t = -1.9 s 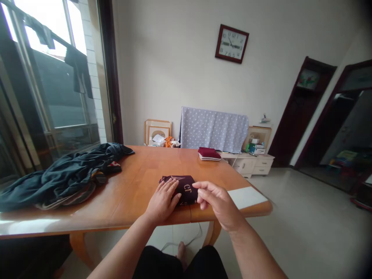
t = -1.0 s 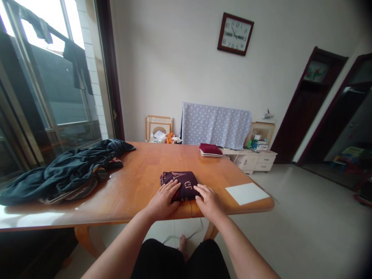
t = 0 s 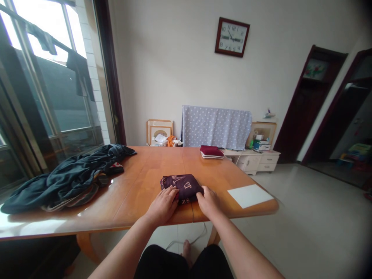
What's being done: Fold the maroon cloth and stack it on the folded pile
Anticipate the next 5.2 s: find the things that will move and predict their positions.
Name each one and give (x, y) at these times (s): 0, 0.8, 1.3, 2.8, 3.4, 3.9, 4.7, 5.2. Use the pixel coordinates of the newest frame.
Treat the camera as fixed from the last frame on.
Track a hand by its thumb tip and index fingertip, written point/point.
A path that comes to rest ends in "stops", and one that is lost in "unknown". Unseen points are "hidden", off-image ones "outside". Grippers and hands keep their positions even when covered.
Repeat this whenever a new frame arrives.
maroon printed cloth: (182, 188) (184, 188) (186, 185) (188, 210) (184, 210) (177, 193) (186, 194) (186, 192)
left hand: (177, 201)/(180, 192) (181, 202)/(184, 187) (175, 189)/(180, 184) (175, 198)/(179, 178) (178, 184)/(182, 177) (165, 182)/(163, 183) (173, 183)/(173, 183) (179, 208)/(183, 189)
right hand: (201, 195)/(200, 190) (200, 188)/(199, 186) (197, 195)/(199, 173) (195, 188)/(192, 185) (215, 176)/(193, 187) (195, 193)/(193, 187) (207, 182)/(207, 184) (201, 188)/(203, 192)

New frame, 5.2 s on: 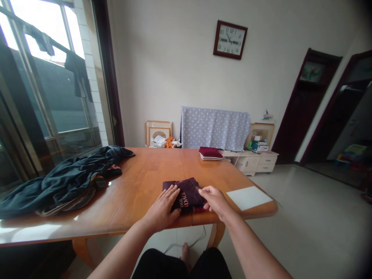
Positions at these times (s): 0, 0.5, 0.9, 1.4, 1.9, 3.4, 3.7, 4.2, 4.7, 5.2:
maroon printed cloth: (184, 195) (184, 194) (184, 194) (183, 196) (184, 197) (178, 198) stops
left hand: (178, 211)/(181, 191) (179, 204)/(181, 192) (172, 208)/(181, 192) (176, 217)/(183, 198) (180, 187)/(179, 178) (154, 211)/(157, 205) (167, 211)/(164, 202) (166, 209)/(164, 201) (167, 206)/(164, 201) (162, 208)/(162, 201)
right hand: (200, 190)/(202, 194) (202, 191)/(202, 197) (201, 192)/(203, 189) (200, 203)/(203, 200) (200, 203)/(204, 200) (182, 189)/(187, 182) (181, 189)/(187, 182) unknown

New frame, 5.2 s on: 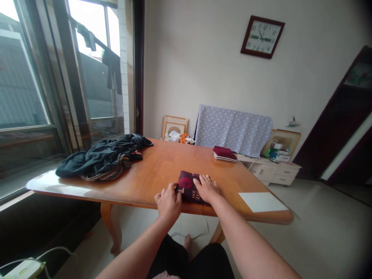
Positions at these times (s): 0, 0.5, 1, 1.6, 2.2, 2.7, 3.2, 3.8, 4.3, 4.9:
left hand: (178, 192)/(178, 186) (180, 194)/(178, 188) (177, 195)/(177, 187) (174, 197)/(175, 199) (194, 181)/(196, 173) (194, 188)/(194, 178) (194, 188)/(192, 178) (197, 176)/(196, 171) (198, 185)/(198, 177) (197, 185)/(197, 176)

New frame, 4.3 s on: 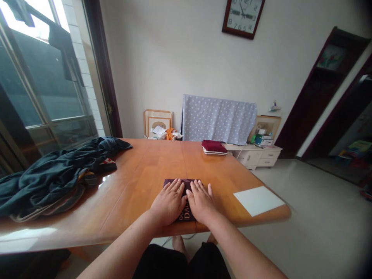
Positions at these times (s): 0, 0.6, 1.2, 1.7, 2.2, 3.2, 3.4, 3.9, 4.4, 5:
maroon printed cloth: (184, 199) (183, 199) (185, 199) (185, 201) (186, 200) (185, 202) (184, 201) (185, 185) (188, 201) (187, 202)
left hand: (187, 198)/(186, 185) (187, 197)/(186, 184) (187, 198)/(185, 184) (175, 186)/(178, 186) (186, 204)/(190, 203) (201, 229)/(197, 203) (195, 210)/(195, 195) (171, 173)/(174, 171) (166, 193)/(165, 194) (173, 197)/(172, 194)
right hand: (189, 191)/(192, 183) (189, 193)/(191, 183) (196, 196)/(199, 187) (212, 196)/(211, 204) (200, 195)/(208, 208) (203, 199)/(207, 207) (205, 190)/(206, 199) (213, 188)/(203, 188) unknown

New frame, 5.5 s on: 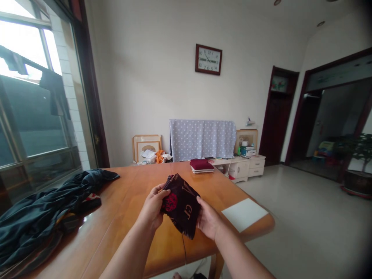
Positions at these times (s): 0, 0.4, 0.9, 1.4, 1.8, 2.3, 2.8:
maroon printed cloth: (182, 205) (190, 182) (200, 163) (202, 155) (203, 158) stops
left hand: (171, 192)/(167, 186) (182, 170)/(178, 166) (193, 162)/(191, 158) (198, 157)/(196, 154) (198, 158)/(196, 155) (198, 159)/(197, 158) (198, 155)/(196, 153)
right hand: (197, 198)/(191, 203) (199, 190)/(191, 194) (210, 164)/(210, 166) (213, 156)/(212, 157) (212, 158)/(212, 159) (212, 160)/(212, 160) (216, 161)/(215, 162)

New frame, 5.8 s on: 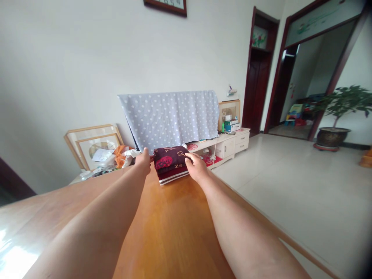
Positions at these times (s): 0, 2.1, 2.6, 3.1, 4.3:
maroon printed cloth: (170, 159) (179, 157) (174, 157) stops
left hand: (151, 150)/(151, 154) (179, 153)/(176, 150) (178, 162)/(180, 157) (179, 161)/(177, 155) (138, 233)/(130, 218)
right hand: (187, 159)/(184, 154) (198, 154)/(196, 152) (193, 158)/(190, 152) (198, 159)/(195, 159) (198, 166)/(198, 170)

